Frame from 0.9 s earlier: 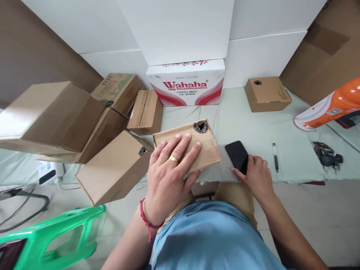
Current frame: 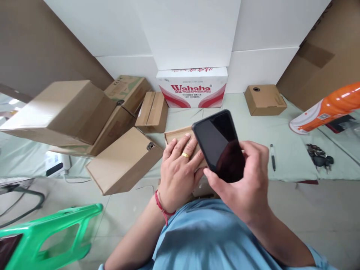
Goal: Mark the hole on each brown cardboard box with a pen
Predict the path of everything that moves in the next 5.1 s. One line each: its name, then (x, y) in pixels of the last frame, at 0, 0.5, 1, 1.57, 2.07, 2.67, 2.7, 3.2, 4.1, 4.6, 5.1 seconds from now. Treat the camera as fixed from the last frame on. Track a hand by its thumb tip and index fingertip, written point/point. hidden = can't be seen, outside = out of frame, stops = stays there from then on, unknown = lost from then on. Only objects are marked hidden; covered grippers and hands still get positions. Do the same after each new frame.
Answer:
small brown cardboard box: (181, 143) (194, 145) (196, 141) (192, 130) (237, 112) (239, 113) (240, 113) (239, 97) stops
brown cardboard box with torn corner: (124, 160) (124, 160) (124, 160) (124, 160) (124, 160) (124, 160) (124, 160) (124, 160) (169, 151) (183, 152) (196, 141)
black smartphone: (220, 147) (237, 144) (234, 154) stops
left hand: (204, 160)/(208, 147) (207, 162)/(208, 145) (205, 160)/(207, 140) (183, 149)/(177, 138) (227, 135)/(222, 121) (194, 171)/(198, 171) (193, 172)/(196, 172) (155, 180)/(158, 177) (132, 186)/(133, 170) (144, 165)/(153, 161) (167, 180)/(165, 162)
right hand: (209, 166)/(235, 143) (222, 159)/(249, 142) (231, 163)/(241, 154) (208, 151)/(210, 134) unknown

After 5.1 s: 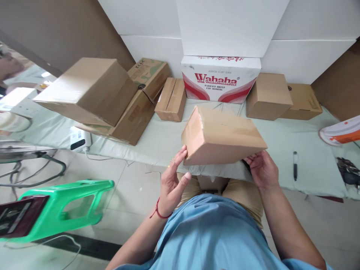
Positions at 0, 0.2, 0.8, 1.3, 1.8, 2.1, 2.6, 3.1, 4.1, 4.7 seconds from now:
brown cardboard box with torn corner: (222, 137) (214, 140) (205, 143) (212, 157) (212, 166) (215, 159) (196, 149) (202, 148) stops
pen with black grip: (295, 166) (295, 166) (295, 166) (295, 166) (295, 166) (295, 166) (295, 166) hidden hidden (264, 165)
left hand: (188, 173)/(186, 154) (186, 168)/(184, 154) (184, 165)/(176, 157) (166, 167)/(172, 162) (182, 170)/(176, 159) (185, 177)/(173, 165) (162, 159)/(161, 152) (184, 162)/(189, 156) (219, 155)/(220, 144) (231, 166)/(223, 143)
right hand: (261, 148)/(251, 151) (255, 160)/(249, 148) (246, 174)/(248, 153) (248, 172)/(244, 155) (251, 192)/(246, 183) (261, 183)/(263, 165) (231, 174)/(230, 150) (279, 153)/(277, 149) unknown

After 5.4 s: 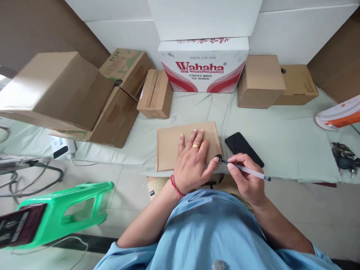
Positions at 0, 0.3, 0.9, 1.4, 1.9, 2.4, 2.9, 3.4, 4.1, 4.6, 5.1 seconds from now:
pen with black grip: (245, 170) (242, 174) (243, 176) (248, 177) (256, 170) (280, 156) (277, 155) stops
black smartphone: (244, 149) (244, 149) (244, 149) (244, 149) (244, 149) (244, 149) (240, 155) (241, 170) (217, 218) (239, 172) (238, 152)
left hand: (216, 158)/(212, 144) (198, 145)/(202, 147) (180, 141)/(193, 145) (170, 138)/(199, 139) (171, 140)/(193, 137) (193, 165)/(192, 172) (176, 162)/(174, 175) (185, 157)/(179, 165) (185, 157)/(186, 162) (186, 159)/(185, 165) (139, 159)/(147, 160)
right hand: (229, 164)/(228, 163) (225, 167)/(224, 166) (226, 166)/(225, 165) (232, 166)/(231, 169) (238, 160)/(238, 161) (271, 154)/(281, 162) (237, 163)/(252, 151) (238, 174)/(252, 159) (210, 198)/(232, 178) (229, 177)/(249, 161) (234, 156)/(243, 146)

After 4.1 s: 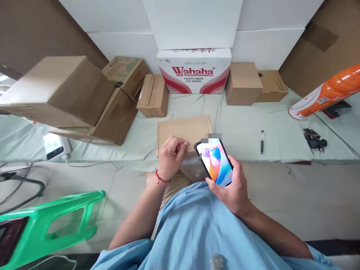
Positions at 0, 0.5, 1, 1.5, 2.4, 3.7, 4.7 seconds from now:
brown cardboard box with torn corner: (185, 136) (185, 136) (185, 136) (185, 140) hidden (279, 69) (279, 69)
narrow taped brown cardboard box: (152, 95) (152, 95) (152, 95) (152, 95) (152, 95) (183, 145) (190, 145)
black smartphone: (215, 161) (231, 148) (230, 138) (232, 141) stops
left hand: (185, 142)/(186, 146) (186, 143)/(185, 149) (142, 148)/(149, 151) (161, 150)/(160, 141) (169, 156)/(175, 148) (180, 172)/(146, 151) (155, 158)/(142, 139)
right hand: (209, 175)/(226, 155) (223, 160)/(240, 146) (226, 142)/(234, 135) (207, 145)/(208, 134) unknown

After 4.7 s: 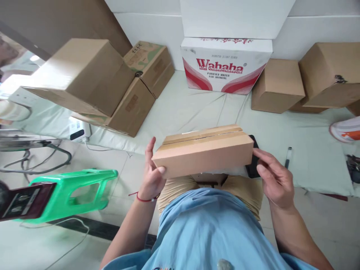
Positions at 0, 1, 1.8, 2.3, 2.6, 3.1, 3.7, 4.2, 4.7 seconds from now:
narrow taped brown cardboard box: (202, 151) (214, 144) (224, 156) (184, 147) (184, 147) (195, 143) (211, 165) (217, 159) (221, 154)
left hand: (165, 165)/(155, 138) (169, 158)/(175, 153) (182, 187)/(181, 173) (195, 190)/(206, 187) (166, 163)/(170, 166) (186, 163)/(182, 145) (210, 178)/(204, 161) (219, 171)/(209, 156) (242, 198)/(232, 157)

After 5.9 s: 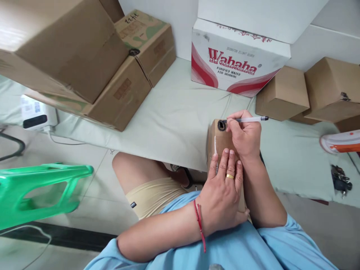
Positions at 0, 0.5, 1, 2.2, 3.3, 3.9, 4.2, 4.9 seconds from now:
pen with black grip: (246, 120) (251, 122) (250, 122) (290, 157) (298, 171) stops
black smartphone: (265, 167) (265, 167) (265, 167) (265, 167) (258, 154) (251, 144) (264, 151) (270, 160)
left hand: (251, 211)/(241, 162) (250, 211)/(241, 162) (250, 210)/(241, 162) (245, 213)/(240, 163) (208, 206)/(204, 174) (195, 187)/(192, 167) (202, 183)/(195, 166) (203, 182)/(219, 183)
right hand: (230, 120)/(228, 122) (234, 122)/(231, 126) (235, 122)/(234, 125) (280, 153)/(293, 164) (245, 162)/(267, 152) (234, 155)/(262, 141) (253, 155)/(272, 150) (260, 175)/(250, 159)

